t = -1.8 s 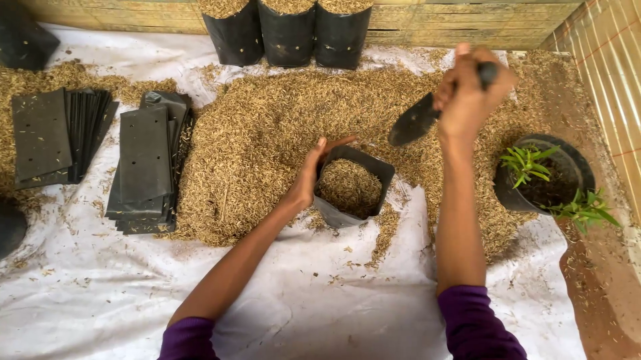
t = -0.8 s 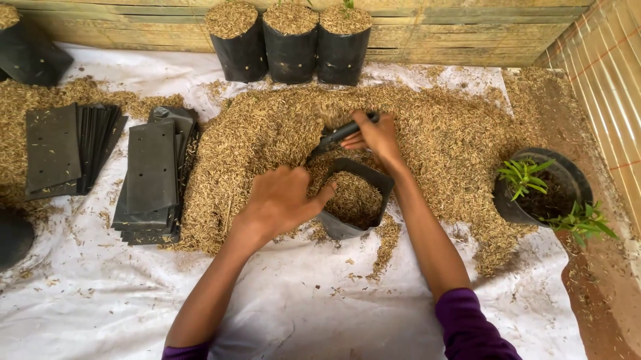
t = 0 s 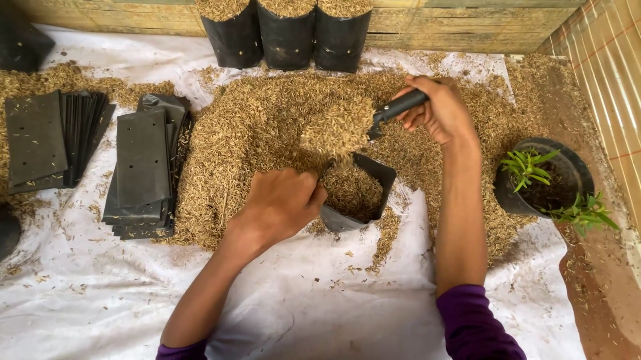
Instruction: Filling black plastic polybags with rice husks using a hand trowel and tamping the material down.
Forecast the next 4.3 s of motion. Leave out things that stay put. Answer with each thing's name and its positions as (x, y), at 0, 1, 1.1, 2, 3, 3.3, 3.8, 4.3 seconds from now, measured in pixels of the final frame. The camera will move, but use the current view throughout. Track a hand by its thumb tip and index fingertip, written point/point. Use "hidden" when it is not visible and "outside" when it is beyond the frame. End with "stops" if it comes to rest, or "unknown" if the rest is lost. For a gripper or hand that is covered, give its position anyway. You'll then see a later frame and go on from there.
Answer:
black hand trowel: (379, 118) (387, 148) (387, 149) (387, 151) (380, 158) (377, 149) (363, 134) (353, 132)
left hand: (319, 193)/(306, 207) (316, 193)/(308, 200) (318, 192)/(310, 201) (323, 168)/(312, 194) (319, 194)/(304, 206) stops
right hand: (409, 80)/(397, 94) (403, 105)/(395, 118) (402, 108)/(392, 120) (398, 108)/(393, 120) (401, 144)/(380, 135) (394, 133)/(383, 127) (373, 112)/(368, 106) (370, 100)/(361, 100)

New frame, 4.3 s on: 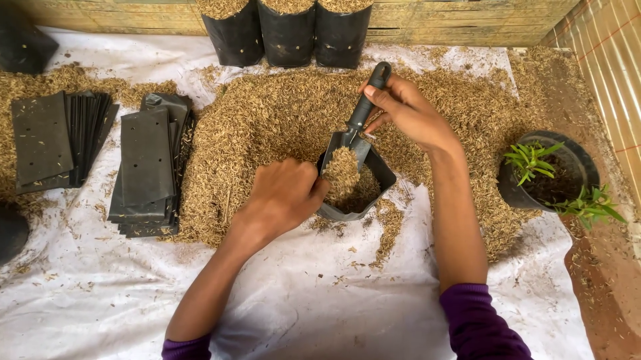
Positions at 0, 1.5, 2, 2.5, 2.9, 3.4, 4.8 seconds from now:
black hand trowel: (355, 128) (389, 140) (370, 154) (376, 150) (365, 152) (365, 151) (369, 165)
left hand: (321, 189)/(308, 205) (318, 138)/(350, 138) (311, 141)/(339, 143) (311, 142)/(341, 145) (308, 141)/(342, 144) (309, 141)/(340, 143) (310, 132)/(350, 142)
right hand: (372, 96)/(362, 96) (366, 145)/(369, 136) (343, 164)/(344, 159) (361, 146)/(363, 158) (349, 133)/(352, 157) (358, 127)/(358, 148) (364, 130)/(347, 149)

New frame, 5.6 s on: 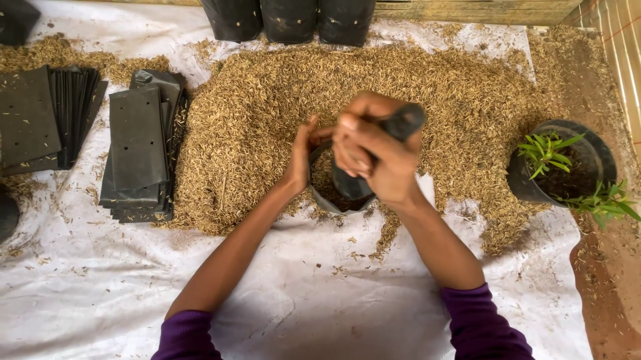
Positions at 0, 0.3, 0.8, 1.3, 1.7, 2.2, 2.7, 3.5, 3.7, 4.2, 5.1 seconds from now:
black hand trowel: (371, 155) (357, 151) (365, 148) (392, 130) (387, 125) (389, 123) (390, 123) (402, 122) (398, 120) (393, 124) (376, 130)
left hand: (308, 115)/(343, 123) (308, 124)/(333, 127) (315, 119)/(338, 129) (317, 124)/(348, 128) (324, 129)/(337, 129) (330, 125)/(335, 130) (330, 126)/(335, 130) (326, 129)/(339, 132) (328, 124)/(336, 128) (331, 121)/(334, 126) (328, 124)/(326, 127)
right hand: (348, 122)/(342, 141) (323, 131)/(319, 147) (327, 126)/(321, 140) (364, 93)/(358, 110) (360, 91)/(355, 108) (365, 85)/(363, 107) (366, 84)/(364, 106) (398, 74)/(395, 96) (387, 74)/(385, 99) (378, 76)/(375, 100) (368, 80)/(353, 96)

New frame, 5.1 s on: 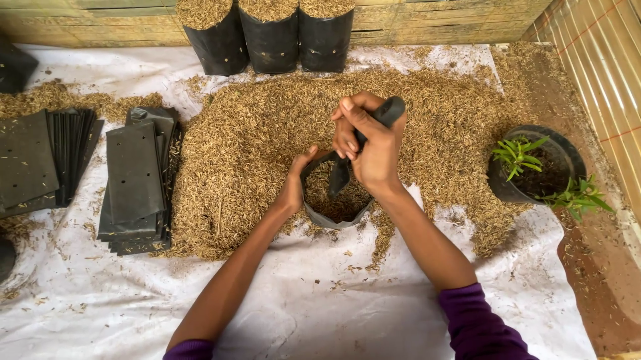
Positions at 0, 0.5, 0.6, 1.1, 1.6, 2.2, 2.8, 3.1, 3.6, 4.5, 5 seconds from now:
black hand trowel: (358, 147) (365, 151) (362, 152) (347, 155) (346, 159) (345, 171) (332, 180) (353, 182) (364, 172) (371, 160) (359, 154)
left hand: (315, 145)/(314, 148) (308, 146)/(312, 144) (307, 147)/(311, 143) (298, 146)/(306, 143) (303, 146)/(308, 143) (305, 147)/(317, 143) (306, 156)/(327, 157) (301, 151)/(322, 148) (299, 152)/(317, 148) (306, 148)/(319, 147) (313, 147)/(330, 146)
right hand: (346, 104)/(334, 119) (365, 105)/(345, 106) (355, 112)/(338, 110) (329, 124)/(313, 123) (333, 129)/(315, 128) (337, 142)/(317, 144) (298, 156)/(286, 167) (316, 154)/(303, 165) (330, 142)/(318, 151) (341, 135)/(333, 153) (339, 134)/(338, 154)

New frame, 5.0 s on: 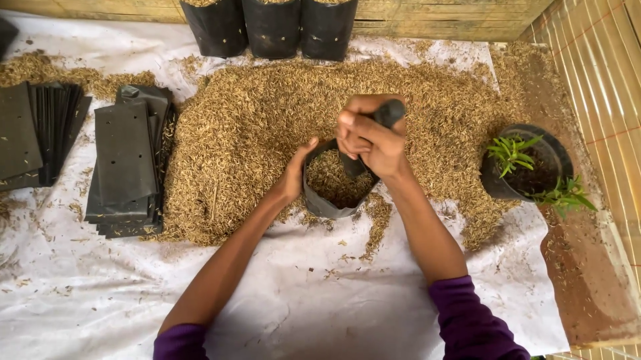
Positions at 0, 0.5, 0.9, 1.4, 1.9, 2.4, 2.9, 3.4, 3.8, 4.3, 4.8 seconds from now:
black hand trowel: (367, 140) (362, 141) (362, 138) (366, 136) (363, 143) (372, 142) (377, 144) (380, 133) (381, 135) (358, 143) (350, 144)
left hand: (319, 131)/(333, 132) (321, 131)/(332, 134) (318, 133)/(329, 134) (314, 127)/(323, 123) (308, 132)/(327, 132) (311, 130)/(332, 131) (312, 130)/(324, 130) (329, 150)/(319, 122) (331, 171)/(321, 139) (312, 115)/(335, 125) (309, 137)/(327, 141)
right hand: (349, 118)/(346, 138) (342, 123)/(342, 142) (347, 116)/(344, 134) (356, 108)/(354, 127) (348, 112)/(348, 134) (367, 108)/(366, 130) (364, 108)/(364, 132) (370, 90)/(373, 118) (385, 98)/(379, 121) (343, 119)/(344, 130) (333, 122)/(330, 130)

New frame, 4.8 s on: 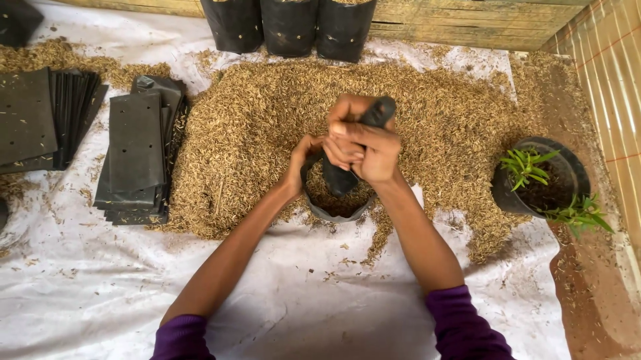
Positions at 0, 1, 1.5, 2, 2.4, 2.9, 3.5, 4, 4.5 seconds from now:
black hand trowel: (354, 150) (374, 148) (361, 143) (377, 163) (427, 101) (402, 108) (421, 102) (419, 120) (420, 237)
left hand: (314, 140)/(332, 144) (307, 134)/(341, 137) (305, 134)/(335, 139) (307, 134)/(340, 137) (301, 143)/(335, 147) (302, 142)/(317, 133) (320, 148)/(335, 137) (350, 156)/(339, 170) (313, 140)/(297, 164)
right hand: (337, 127)/(334, 135) (355, 139)/(358, 146) (334, 127)/(333, 137) (371, 171)/(364, 142) (466, 73)/(488, 39) (430, 93)/(442, 83) (457, 85)/(469, 74) (443, 115)/(459, 113) (437, 263)/(429, 240)

